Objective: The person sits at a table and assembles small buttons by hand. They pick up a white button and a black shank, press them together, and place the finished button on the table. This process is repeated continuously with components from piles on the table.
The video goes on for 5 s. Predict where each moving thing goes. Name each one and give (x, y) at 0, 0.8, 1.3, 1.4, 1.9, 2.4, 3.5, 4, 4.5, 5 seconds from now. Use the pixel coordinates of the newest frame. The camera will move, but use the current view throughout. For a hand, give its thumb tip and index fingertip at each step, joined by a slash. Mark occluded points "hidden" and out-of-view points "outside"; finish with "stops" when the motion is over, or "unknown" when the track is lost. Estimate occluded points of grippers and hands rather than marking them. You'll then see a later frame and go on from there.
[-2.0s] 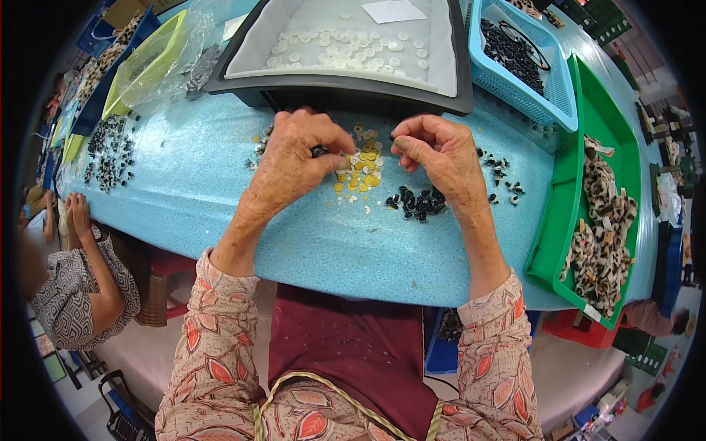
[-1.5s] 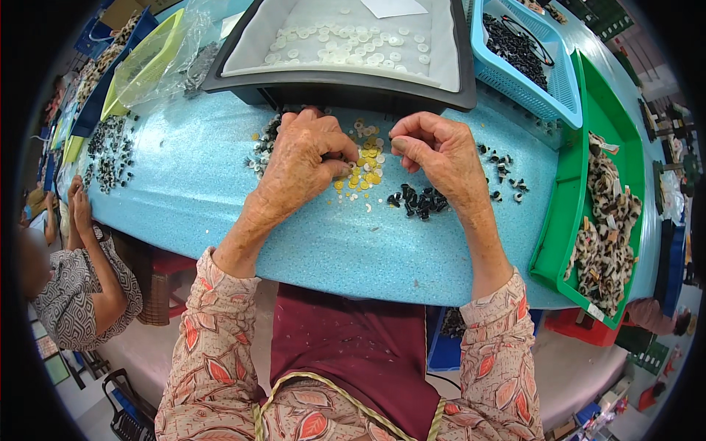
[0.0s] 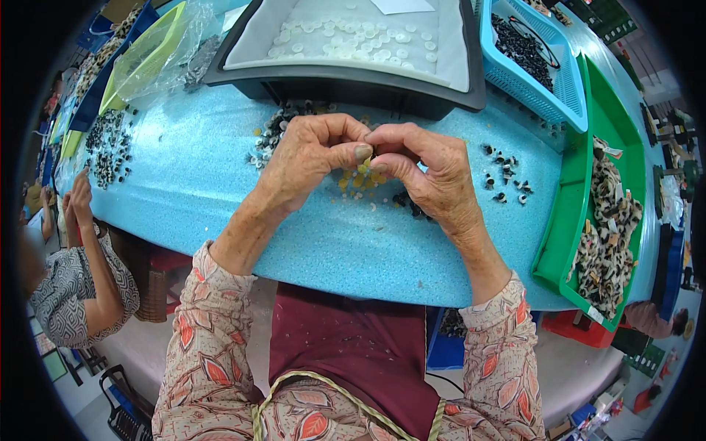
left hand: (373, 152)/(372, 149) (317, 176)/(319, 161) (344, 167)/(348, 161) (350, 165)/(352, 157) (352, 160)/(342, 134) (328, 136)/(306, 107) (340, 134)/(331, 119) (315, 145)/(311, 141) (350, 162)/(354, 153) (350, 148)/(351, 144)
right hand: (376, 160)/(375, 143) (388, 145)/(389, 144) (373, 164)/(372, 154) (373, 163)/(371, 154) (371, 165)/(363, 154) (369, 152)/(367, 152) (470, 189)/(466, 182) (452, 190)/(457, 183) (393, 132)/(391, 132) (399, 144)/(396, 133)

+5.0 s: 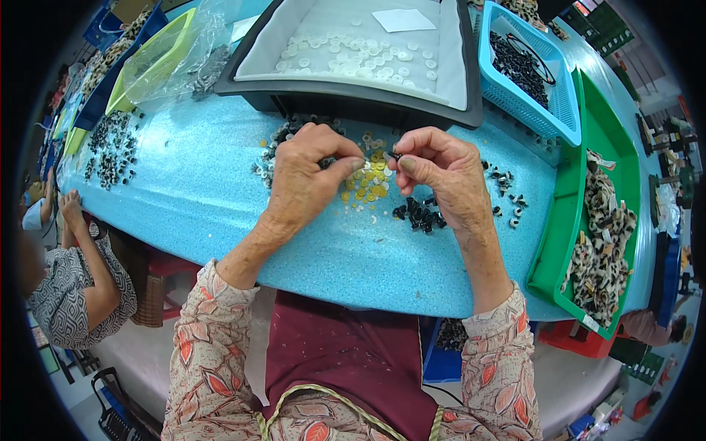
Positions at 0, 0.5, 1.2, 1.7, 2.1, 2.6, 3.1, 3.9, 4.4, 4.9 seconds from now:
black button shank: (393, 155) (387, 160) (382, 169) (378, 165) (375, 168) (387, 162) (389, 160) (389, 163) (380, 163) (395, 153)
black and white button: hidden hidden hidden hidden hidden hidden hidden (359, 150) (370, 151) (344, 121)
left hand: (353, 163)/(354, 158) (368, 157)/(367, 160) (373, 162)/(372, 157) (372, 167)/(373, 160) (374, 177)/(368, 161) (371, 172)/(360, 154) (292, 136)/(286, 132) (355, 158)/(348, 150) (368, 158)/(359, 154) (337, 129)/(332, 123)
right hand: (400, 160)/(398, 149) (399, 159)/(388, 151) (389, 168)/(384, 162) (385, 169)/(381, 155) (384, 168)/(378, 157) (393, 161)/(391, 154) (394, 161)/(391, 154) (392, 165)/(391, 153) (386, 168)/(382, 151) (395, 156)/(387, 149)

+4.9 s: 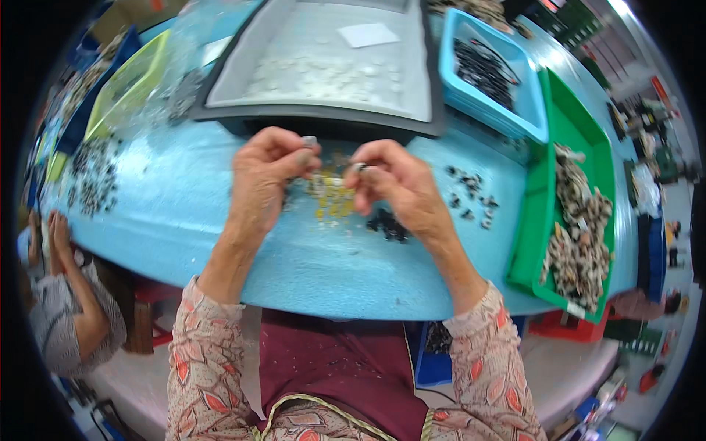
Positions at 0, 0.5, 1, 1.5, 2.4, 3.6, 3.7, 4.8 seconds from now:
black button shank: (361, 168) (337, 177) (469, 183) hidden hidden hidden hidden hidden
black and white button: (310, 141) (293, 137) hidden hidden hidden hidden hidden hidden
black button shank: hidden hidden hidden (411, 194) (362, 171) (348, 193) (348, 192) (353, 180)
left hand: (304, 149)/(299, 144) (292, 147)/(285, 137) (294, 155)/(291, 149) (303, 156)/(302, 150) (329, 179)/(330, 175) (345, 199)/(335, 187) (345, 201)/(334, 190) (318, 183)/(320, 167)
right hand: (361, 170)/(352, 164) (351, 178)/(345, 177) (470, 192)/(472, 186) (419, 196)/(413, 186) (368, 172)/(360, 163) (352, 192)/(350, 182) (351, 194)/(349, 182) (353, 182)/(357, 173)

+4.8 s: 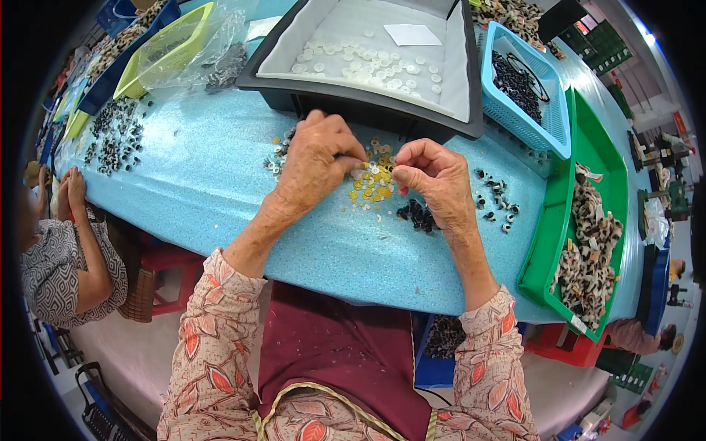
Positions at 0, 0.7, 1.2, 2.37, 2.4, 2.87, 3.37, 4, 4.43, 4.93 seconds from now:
black button shank: (393, 169) (378, 173) (378, 169) (402, 153) (402, 151) (446, 177) hidden hidden hidden hidden
white button disc: (365, 165) (378, 171) hidden (402, 151) (402, 150) (448, 175) hidden hidden hidden hidden
black button shank: hidden hidden hidden hidden hidden hidden hidden (445, 209) (440, 184) (411, 171)
left hand: (356, 167)/(361, 153) (379, 167)/(371, 164) (362, 139)/(359, 113) (379, 175)/(391, 146) (377, 173)/(389, 144) (345, 124)/(344, 107) (349, 132)/(349, 124) (353, 143)/(354, 136) (368, 166)/(368, 158) (363, 158)/(364, 152)
right hand: (393, 170)/(398, 162) (379, 182)/(383, 165) (383, 177)/(383, 163) (405, 154)/(399, 144) (407, 153)/(401, 143) (452, 174)/(447, 174) (508, 198)/(509, 195) (453, 214)/(452, 205) (443, 180)/(445, 178) (414, 174)/(408, 163)

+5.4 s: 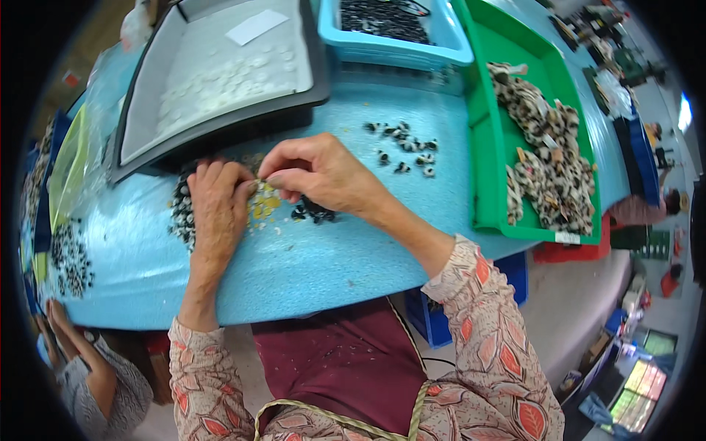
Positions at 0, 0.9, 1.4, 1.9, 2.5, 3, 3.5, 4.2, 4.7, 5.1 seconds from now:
black button shank: (283, 166) (277, 161) (260, 177) (260, 180) (267, 193) (270, 192) (267, 173) (260, 194) stops
small yellow disc: hidden (249, 171) (253, 177) (259, 180) (269, 192) (267, 192) hidden hidden hidden hidden
left hand: (251, 184)/(247, 181) (244, 173)/(239, 175) (237, 170)/(256, 176) (249, 180)/(258, 175) (273, 197)/(239, 196) (270, 197)/(236, 194) (191, 214)/(179, 212) (245, 202)/(248, 194) (250, 193)/(242, 183) (243, 190)/(237, 180)
right hand: (273, 178)/(266, 178) (283, 157)/(278, 157) (267, 175)/(265, 172) (265, 182)/(265, 177) (274, 188)/(270, 183) (271, 191)/(272, 185) (270, 172)/(273, 166) (262, 189)/(264, 181) (262, 194)/(257, 181) (263, 190)/(258, 180)

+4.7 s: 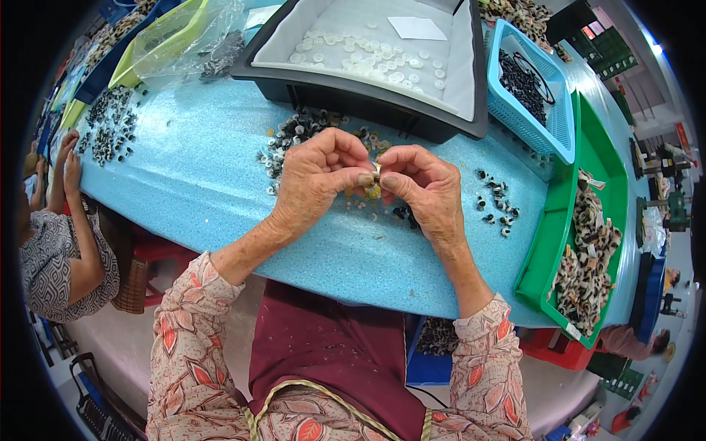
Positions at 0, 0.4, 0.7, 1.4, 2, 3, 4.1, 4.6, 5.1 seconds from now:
black button shank: (376, 175) (378, 172) (380, 187) (413, 164) (434, 149) (492, 187) hidden hidden hidden
white button disc: (376, 170) (379, 168) (379, 184) (412, 162) (433, 149) hidden hidden hidden hidden
black button shank: hidden hidden hidden hidden hidden hidden (408, 164) (401, 167) (388, 173)
left hand: (368, 170)/(363, 157) (366, 165)/(358, 151) (374, 179)/(369, 162) (298, 104)/(282, 102) (333, 125)/(319, 119) (347, 135)/(337, 121) (373, 191)/(377, 184) (378, 175)/(366, 167) (382, 174)/(370, 170)
right hand: (381, 178)/(380, 164) (384, 175)/(382, 163) (380, 187)/(374, 169) (421, 156)/(411, 157) (452, 141)/(424, 140) (498, 188)/(494, 188) (413, 171)/(410, 163) (411, 170)/(404, 160) (401, 174)/(390, 165)

